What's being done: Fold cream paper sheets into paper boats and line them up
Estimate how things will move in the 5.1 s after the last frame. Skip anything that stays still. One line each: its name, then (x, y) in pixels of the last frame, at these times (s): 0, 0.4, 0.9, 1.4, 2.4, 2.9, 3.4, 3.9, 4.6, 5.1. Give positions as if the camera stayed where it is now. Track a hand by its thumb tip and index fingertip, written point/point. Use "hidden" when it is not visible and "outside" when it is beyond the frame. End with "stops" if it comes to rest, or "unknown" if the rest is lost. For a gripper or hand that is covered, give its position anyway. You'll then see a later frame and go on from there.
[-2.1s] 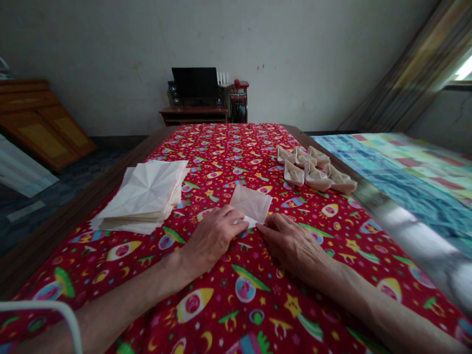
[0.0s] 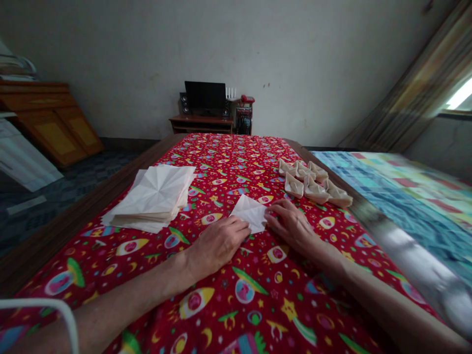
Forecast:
folded cream paper sheet: (249, 214) (250, 217) (255, 228) (251, 223) (247, 219) (247, 219) (246, 218) (251, 220) stops
left hand: (247, 239)/(252, 238) (238, 230)/(247, 229) (235, 240)/(249, 234) (228, 244)/(246, 236) (235, 244)/(251, 237) (235, 245)/(253, 235) (237, 248)/(251, 239) (235, 248)/(253, 237) (250, 244)/(258, 227) (234, 253)/(249, 242)
right hand: (269, 219)/(267, 214) (268, 221)/(264, 206) (266, 258)/(263, 248) (264, 244)/(259, 248) (254, 223)/(262, 229) (255, 222)/(263, 229) (256, 229)/(253, 225) (271, 266)/(261, 238) (264, 251)/(253, 243) (263, 241)/(265, 247)

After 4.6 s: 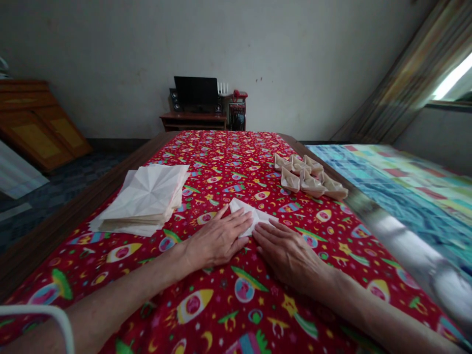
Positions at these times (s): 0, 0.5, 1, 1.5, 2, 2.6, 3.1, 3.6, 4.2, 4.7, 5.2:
left hand: (248, 242)/(256, 224) (233, 252)/(247, 240) (244, 222)/(249, 201) (244, 222)/(248, 205) (237, 216)/(235, 216) (243, 217)/(241, 217) (233, 224)/(237, 225) (231, 237)/(245, 229) (252, 253)/(256, 228) (231, 248)/(237, 227) (238, 224)/(235, 210)
right hand: (262, 249)/(251, 240) (262, 238)/(264, 244) (268, 229)/(270, 218) (269, 228)/(268, 216) (266, 218)/(270, 222) (257, 217)/(258, 219) (266, 226)/(261, 226) (275, 238)/(260, 230) (272, 243)/(254, 230) (271, 232)/(266, 231) (260, 222)/(260, 206)

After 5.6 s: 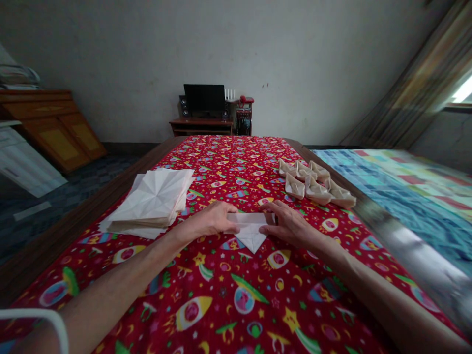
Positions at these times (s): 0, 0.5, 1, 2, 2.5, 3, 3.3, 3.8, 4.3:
folded cream paper sheet: (251, 229) (250, 212) (251, 224) (251, 220) (254, 219) (252, 218) (251, 218) stops
left hand: (237, 229)/(234, 226) (236, 211)/(239, 216) (233, 231)/(235, 232) (229, 220)/(224, 228) (243, 236)/(260, 226) (260, 246)/(264, 226) (259, 247)/(264, 228) (245, 248)/(250, 228) (226, 233)/(231, 223)
right hand: (263, 228)/(261, 211) (266, 217)/(268, 221) (272, 233)/(266, 237) (271, 221)/(278, 230) (272, 220)/(278, 229) (274, 220)/(279, 227) (261, 249)/(251, 230) (267, 261)/(259, 231) (259, 235)/(259, 233)

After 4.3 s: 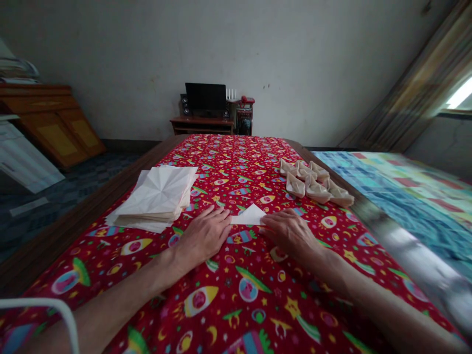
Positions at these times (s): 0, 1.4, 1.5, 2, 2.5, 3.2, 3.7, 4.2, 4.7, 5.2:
folded cream paper sheet: (251, 216) (250, 213) (249, 211) (246, 212) (254, 216) (249, 232) stops
left hand: (230, 228)/(234, 219) (239, 216)/(243, 211) (241, 215)/(243, 201) (246, 216)/(252, 210) (246, 219)/(255, 203) (238, 225)/(251, 220) (240, 236)/(246, 231) (241, 235)/(244, 234) (243, 241)/(248, 235) (240, 237)/(239, 240)
right hand: (262, 231)/(261, 229) (262, 219)/(261, 222) (263, 218)/(263, 223) (254, 221)/(256, 225) (259, 215)/(260, 213) (262, 226)/(259, 226) (259, 233)/(255, 233) (258, 241)/(253, 239) (257, 242)/(257, 248) (257, 238)/(255, 237)

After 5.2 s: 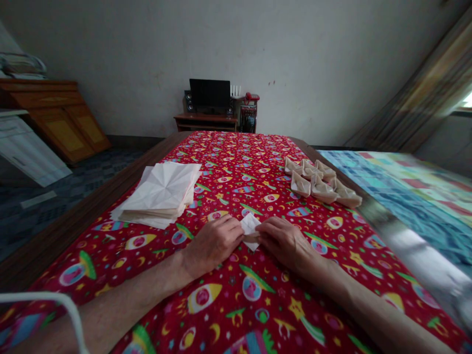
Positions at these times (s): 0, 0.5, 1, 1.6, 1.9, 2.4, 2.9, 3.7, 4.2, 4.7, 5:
folded cream paper sheet: (250, 231) (250, 231) (250, 230) (249, 231) (249, 231) (253, 233) (252, 233) (249, 232) (250, 233) (257, 216) (255, 217)
left hand: (243, 235)/(242, 238) (243, 235)/(241, 238) (239, 229)/(236, 232) (237, 226)/(232, 230) (236, 224)/(234, 223) (248, 244)/(256, 227) (248, 245)/(256, 228) (236, 246)/(243, 230) (242, 224)/(235, 230) (246, 203)/(247, 200) (249, 219)/(246, 195)
right hand: (260, 236)/(258, 236) (259, 237)/(255, 236) (259, 227)/(260, 234) (255, 221)/(262, 229) (255, 223)/(262, 229) (255, 220)/(263, 228) (255, 221)/(261, 226) (268, 253)/(254, 233) (258, 234)/(257, 236) (258, 206)/(262, 223) (256, 209)/(254, 212)

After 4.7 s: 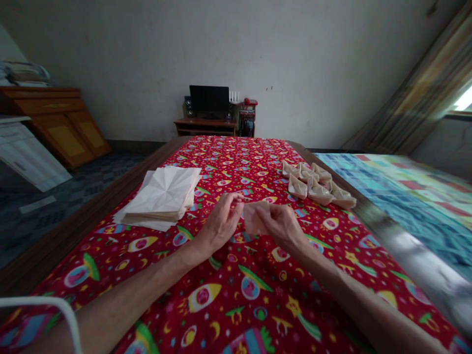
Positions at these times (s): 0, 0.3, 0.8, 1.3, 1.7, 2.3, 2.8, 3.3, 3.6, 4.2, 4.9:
folded cream paper sheet: (255, 217) (253, 218) (248, 229) (247, 228) (247, 228) (244, 223) (242, 222) (243, 223) (246, 221) (244, 220) (241, 224)
left hand: (244, 205)/(245, 202) (247, 221)/(245, 198) (240, 229)/(241, 227) (233, 243)/(251, 244) (238, 242)/(245, 237) (237, 232)/(237, 237) (234, 225)/(229, 231) (234, 227)/(230, 227) (239, 234)/(252, 224) (221, 243)/(246, 229) (216, 229)/(232, 225)
right hand: (256, 208)/(260, 224) (255, 211)/(253, 214) (259, 226)/(256, 230) (261, 229)/(257, 234) (267, 243)/(253, 235) (259, 233)/(251, 235) (253, 220)/(256, 225) (251, 220)/(257, 223) (250, 219)/(257, 222) (263, 243)/(244, 231) (252, 228)/(257, 234)

